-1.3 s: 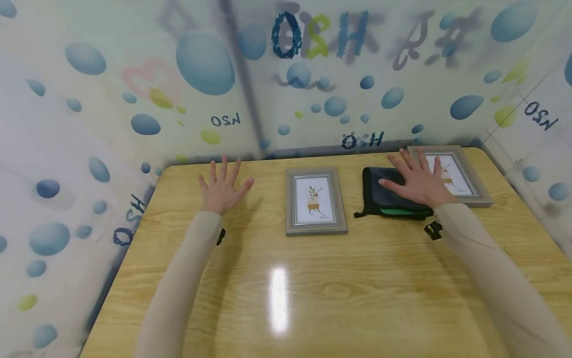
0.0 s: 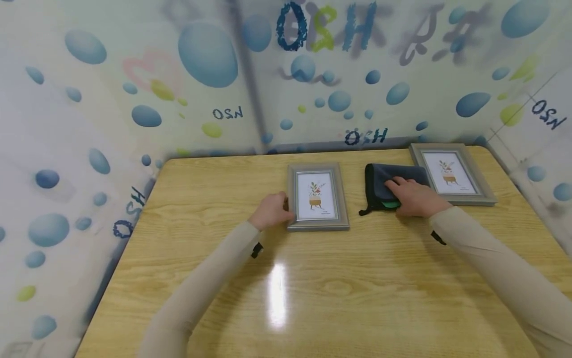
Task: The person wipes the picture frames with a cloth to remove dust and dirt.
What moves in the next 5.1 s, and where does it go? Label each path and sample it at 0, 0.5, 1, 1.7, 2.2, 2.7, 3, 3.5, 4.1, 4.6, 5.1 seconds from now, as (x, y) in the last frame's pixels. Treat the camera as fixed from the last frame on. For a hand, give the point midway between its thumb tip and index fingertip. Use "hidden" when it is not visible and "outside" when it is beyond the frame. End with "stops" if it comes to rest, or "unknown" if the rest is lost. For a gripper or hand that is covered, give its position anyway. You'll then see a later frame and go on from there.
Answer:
gray picture frame with flower print: (316, 196) (322, 198) (333, 205) stops
folded dark gray and green cloth: (398, 187) (394, 178) (358, 163) (350, 174) (350, 172) (350, 172) (348, 172) (323, 173) (318, 172) (351, 168) (316, 172)
left hand: (287, 211) (292, 214) (304, 221) (307, 225) (307, 235) stops
right hand: (387, 198) (389, 186) (362, 162) (343, 181) (341, 175) (343, 183) (336, 182) (318, 187) (312, 184) (345, 178) (309, 181)

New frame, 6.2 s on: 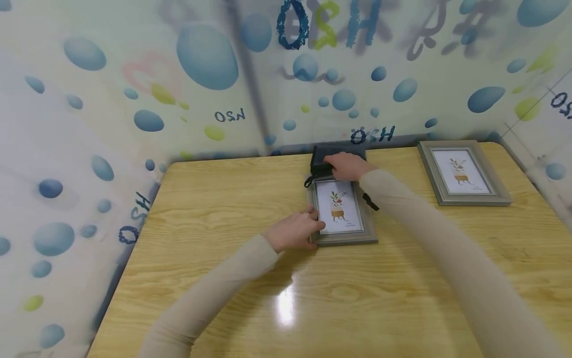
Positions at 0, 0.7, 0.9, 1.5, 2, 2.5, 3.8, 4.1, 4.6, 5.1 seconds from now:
folded dark gray and green cloth: (339, 160) (361, 156) (347, 159) (339, 159) (326, 163) (353, 162) (364, 182) (362, 173) (373, 216) (365, 181)
right hand: (323, 166) (346, 163) (330, 166) (328, 167) (315, 174) (345, 171) (360, 200) (358, 189) (370, 236) (357, 196)

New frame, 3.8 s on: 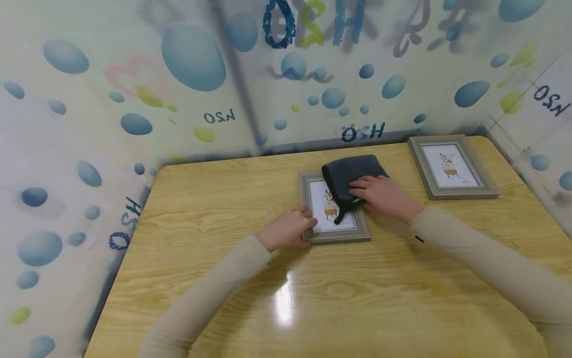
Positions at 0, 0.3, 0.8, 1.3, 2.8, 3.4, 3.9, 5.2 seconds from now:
folded dark gray and green cloth: (356, 180) (353, 171) (365, 213) (356, 178) (354, 175) (356, 189) (370, 213) (371, 207)
right hand: (351, 198) (349, 187) (362, 234) (348, 193) (344, 189) (351, 211) (360, 233) (357, 224)

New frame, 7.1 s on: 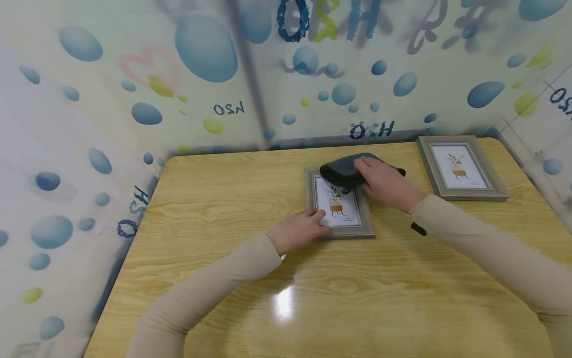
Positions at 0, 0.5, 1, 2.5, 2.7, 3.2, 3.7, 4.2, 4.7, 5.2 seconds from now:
folded dark gray and green cloth: (357, 172) (358, 176) (354, 175) (322, 174) (332, 173) (343, 172) (328, 176) (353, 175) (327, 178) (353, 178)
right hand: (356, 177) (345, 192) (345, 187) (314, 184) (326, 186) (329, 182) (322, 191) (340, 187) (322, 197) (348, 194)

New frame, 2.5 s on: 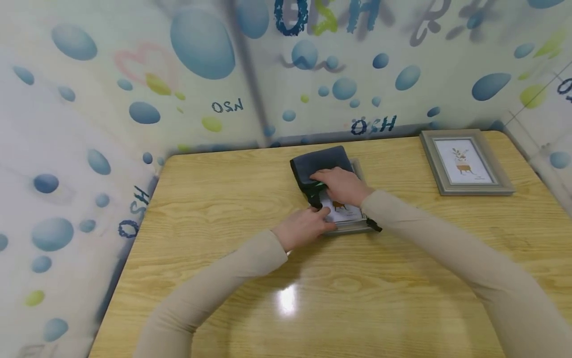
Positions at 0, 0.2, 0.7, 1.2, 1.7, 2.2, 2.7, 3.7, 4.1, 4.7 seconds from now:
folded dark gray and green cloth: (323, 171) (333, 170) (345, 169) (329, 173) (354, 172) (328, 176) (354, 175) (347, 179) (350, 179) (339, 182)
right hand: (315, 182) (327, 184) (330, 179) (323, 189) (341, 184) (323, 194) (349, 191) (345, 198) (341, 197) (332, 203)

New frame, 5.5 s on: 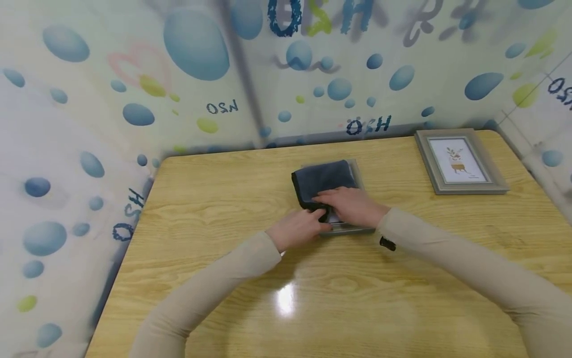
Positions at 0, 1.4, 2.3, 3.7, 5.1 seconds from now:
folded dark gray and green cloth: (327, 186) (356, 186) (342, 194) (363, 192) (348, 196)
left hand: (319, 233) (305, 171) stops
right hand: (319, 203) (348, 206) (329, 213) (347, 212) (334, 217)

